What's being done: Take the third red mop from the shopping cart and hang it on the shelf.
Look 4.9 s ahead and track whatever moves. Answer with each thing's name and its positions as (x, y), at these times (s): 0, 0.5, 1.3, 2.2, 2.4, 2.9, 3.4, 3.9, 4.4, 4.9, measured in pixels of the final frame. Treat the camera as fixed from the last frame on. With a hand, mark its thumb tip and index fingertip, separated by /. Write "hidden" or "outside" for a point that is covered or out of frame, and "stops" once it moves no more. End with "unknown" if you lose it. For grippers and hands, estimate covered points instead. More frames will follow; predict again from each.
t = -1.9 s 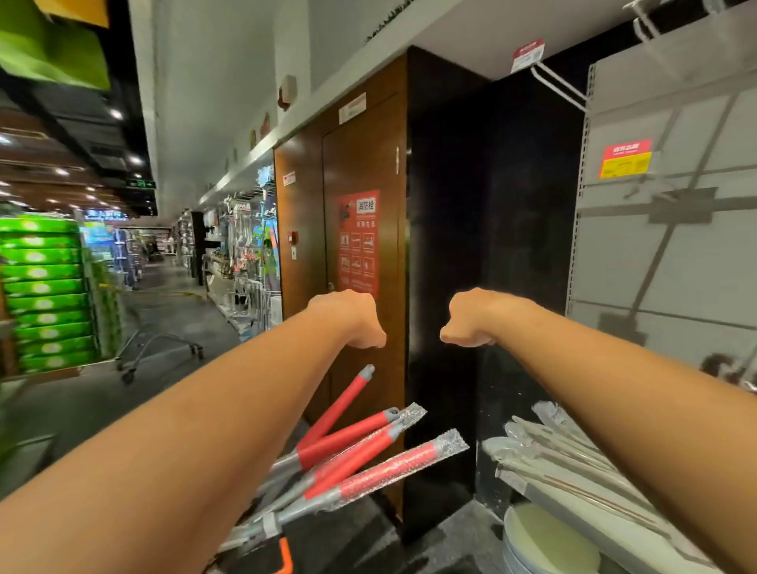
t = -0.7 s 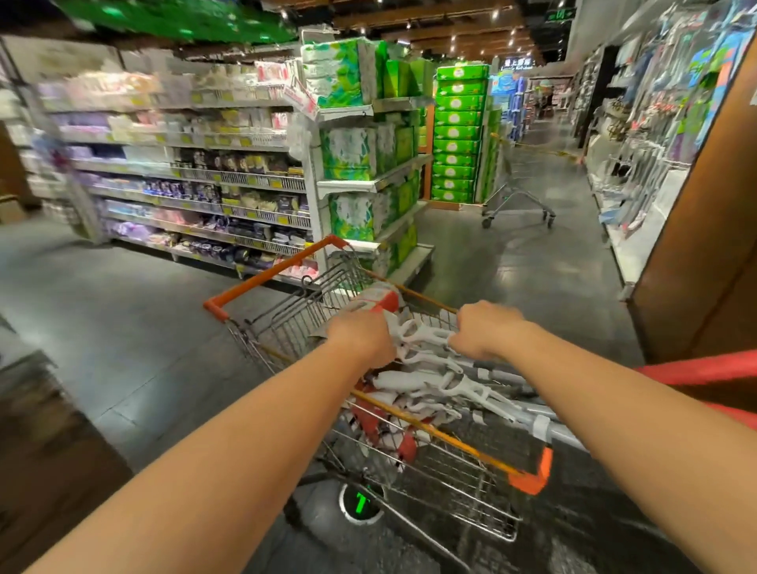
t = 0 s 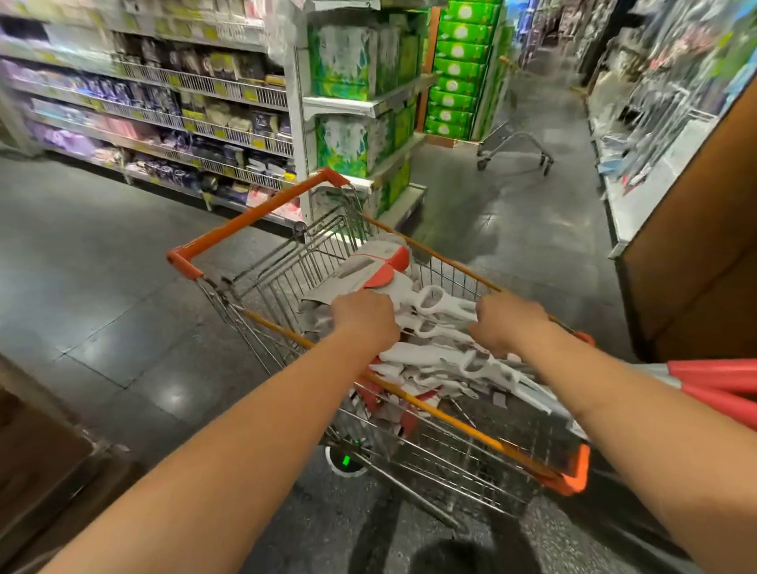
red sponge mop with white neck: (459, 310) (459, 310) (448, 321) (453, 318) (457, 305) (479, 294) (680, 405) hidden hidden hidden
left hand: (386, 315)/(375, 313) (410, 307)/(395, 307) (426, 304)/(423, 321) (420, 303)/(432, 302) (423, 284)/(433, 286) (442, 253)/(457, 261) (654, 326)/(683, 344) unknown
right hand: (476, 321)/(491, 331) (444, 298)/(453, 295) (429, 293)/(437, 295) (438, 281)/(439, 297) (444, 265)/(444, 281) (486, 235)/(479, 248) outside/(729, 346) unknown

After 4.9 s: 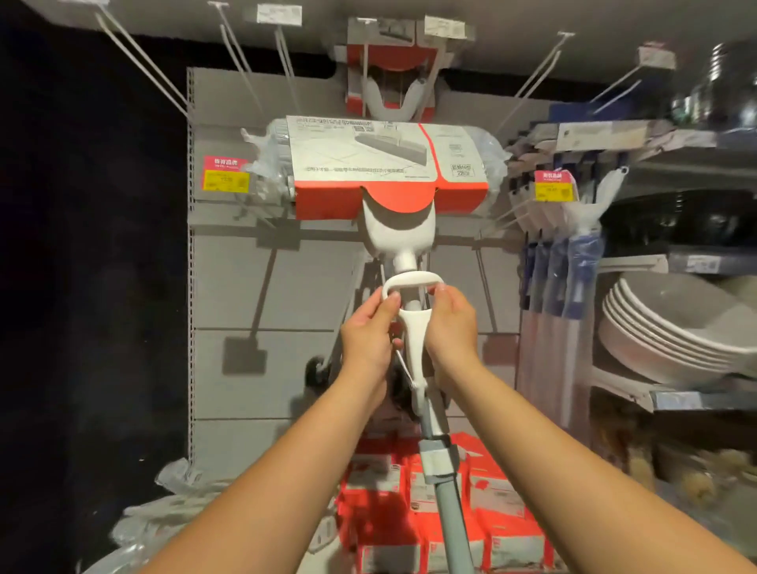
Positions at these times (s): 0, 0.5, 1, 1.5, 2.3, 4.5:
red sponge mop with white neck: (415, 337) (407, 247) (432, 181) (412, 132) (415, 113) (399, 146)
left hand: (396, 299)/(403, 287) (392, 208)/(395, 202) (423, 131)/(426, 124) (408, 67)/(411, 75) (405, 60)/(400, 72) (389, 122)/(389, 130)
right hand: (441, 287)/(421, 294) (431, 204)/(412, 214) (452, 130)/(433, 141) (429, 71)/(410, 85) (421, 67)/(409, 74) (409, 130)/(403, 135)

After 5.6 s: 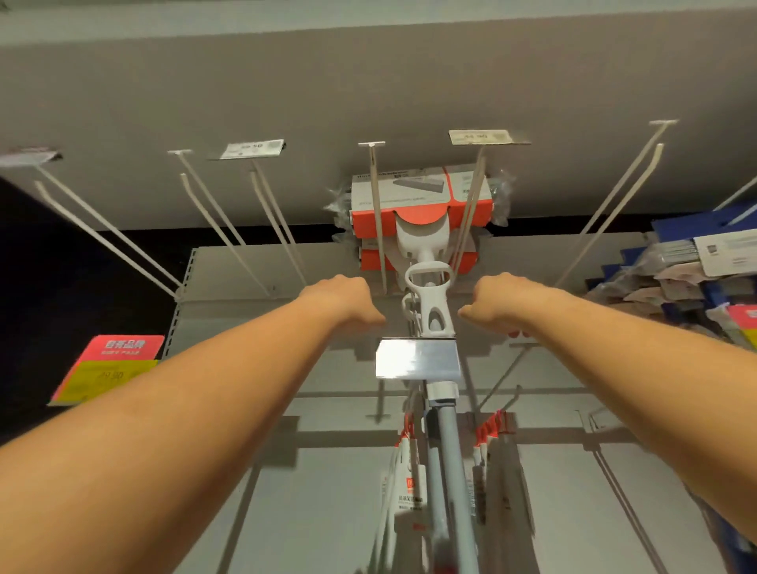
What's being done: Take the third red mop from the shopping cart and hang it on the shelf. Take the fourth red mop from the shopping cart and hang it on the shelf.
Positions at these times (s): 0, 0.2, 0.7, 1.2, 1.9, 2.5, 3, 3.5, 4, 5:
left hand: (377, 316)/(359, 318) (369, 329)/(348, 332) (113, 404)/(51, 385) unknown
right hand: (465, 305)/(487, 314) (475, 311)/(510, 321) (399, 397)/(448, 423) unknown

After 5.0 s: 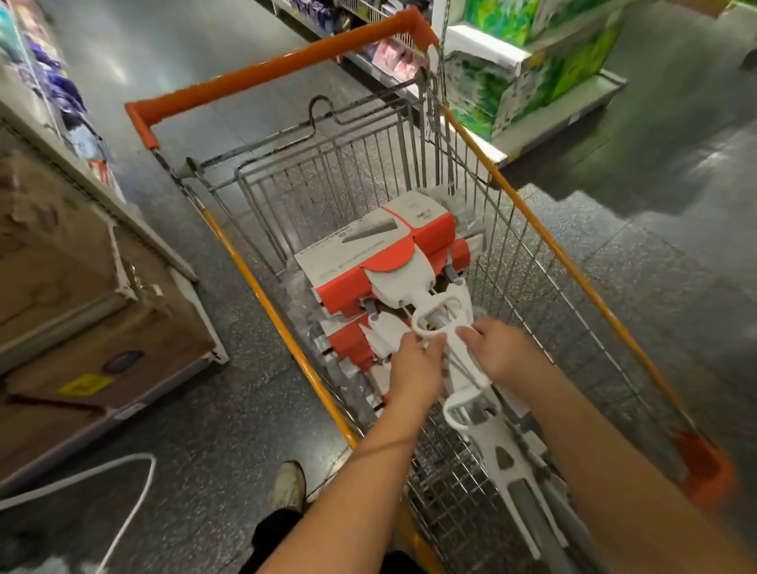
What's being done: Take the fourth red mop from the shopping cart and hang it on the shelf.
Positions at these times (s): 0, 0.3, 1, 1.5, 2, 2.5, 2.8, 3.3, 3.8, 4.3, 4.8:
red sponge mop with white neck: (461, 353) (464, 354) (471, 319) (516, 351) hidden hidden hidden hidden hidden hidden hidden
left hand: (440, 332)/(431, 339) (440, 333)/(444, 336) (438, 296)/(455, 295) (465, 303)/(505, 309) unknown
right hand: (459, 324)/(471, 340) (459, 324)/(471, 348) (463, 283)/(478, 333) (504, 308)/(475, 382) unknown

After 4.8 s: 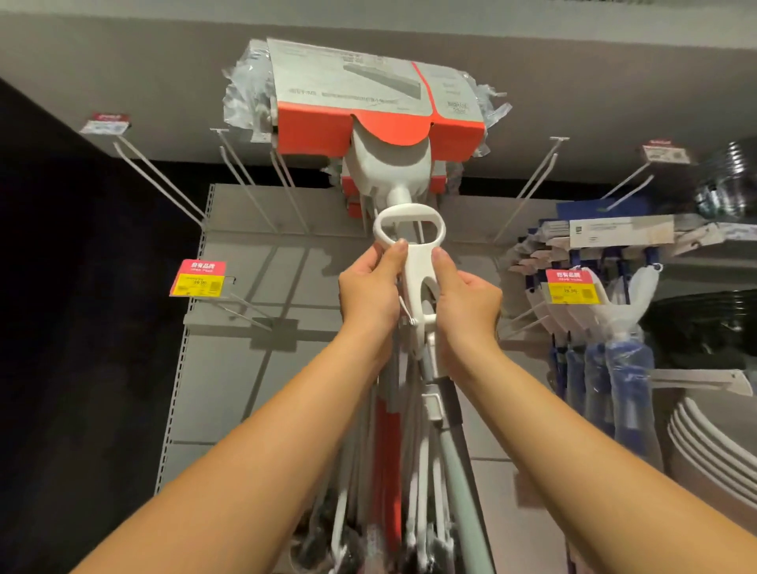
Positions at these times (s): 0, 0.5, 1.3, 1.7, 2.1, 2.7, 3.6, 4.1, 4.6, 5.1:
red sponge mop with white neck: (420, 284) (386, 243) (394, 212) (401, 216) (403, 220) (397, 248) stops
left hand: (402, 244)/(415, 243) (378, 212)/(385, 215) (386, 177)/(386, 191) (396, 185)/(396, 199) (402, 188)/(397, 199) (392, 226)/(395, 230) (357, 251)/(352, 261) (328, 296)/(313, 302) (304, 344)/(292, 344) (323, 399)/(300, 392)
right hand: (435, 249)/(437, 295) (398, 216)/(389, 243) (402, 183)/(400, 195) (410, 192)/(403, 208) (409, 197)/(401, 207) (405, 226)/(403, 239) (400, 277)/(404, 261) (392, 317)/(398, 320) (383, 359)/(394, 364) (403, 417)/(420, 425)

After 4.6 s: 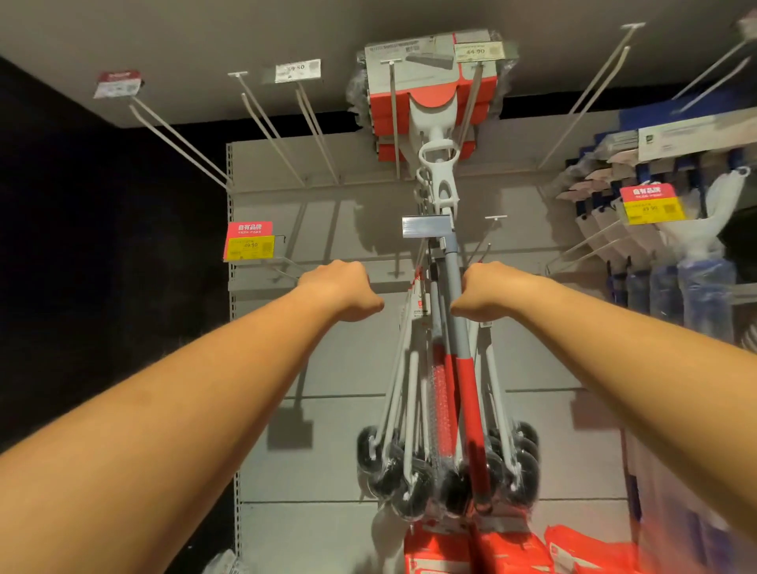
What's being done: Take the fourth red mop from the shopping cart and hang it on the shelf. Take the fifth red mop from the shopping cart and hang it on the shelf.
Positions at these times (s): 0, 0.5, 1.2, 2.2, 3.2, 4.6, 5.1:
left hand: (377, 297)/(362, 298) (424, 349)/(393, 345) unknown
right hand: (463, 304)/(478, 307) (509, 359)/(534, 365) outside unknown

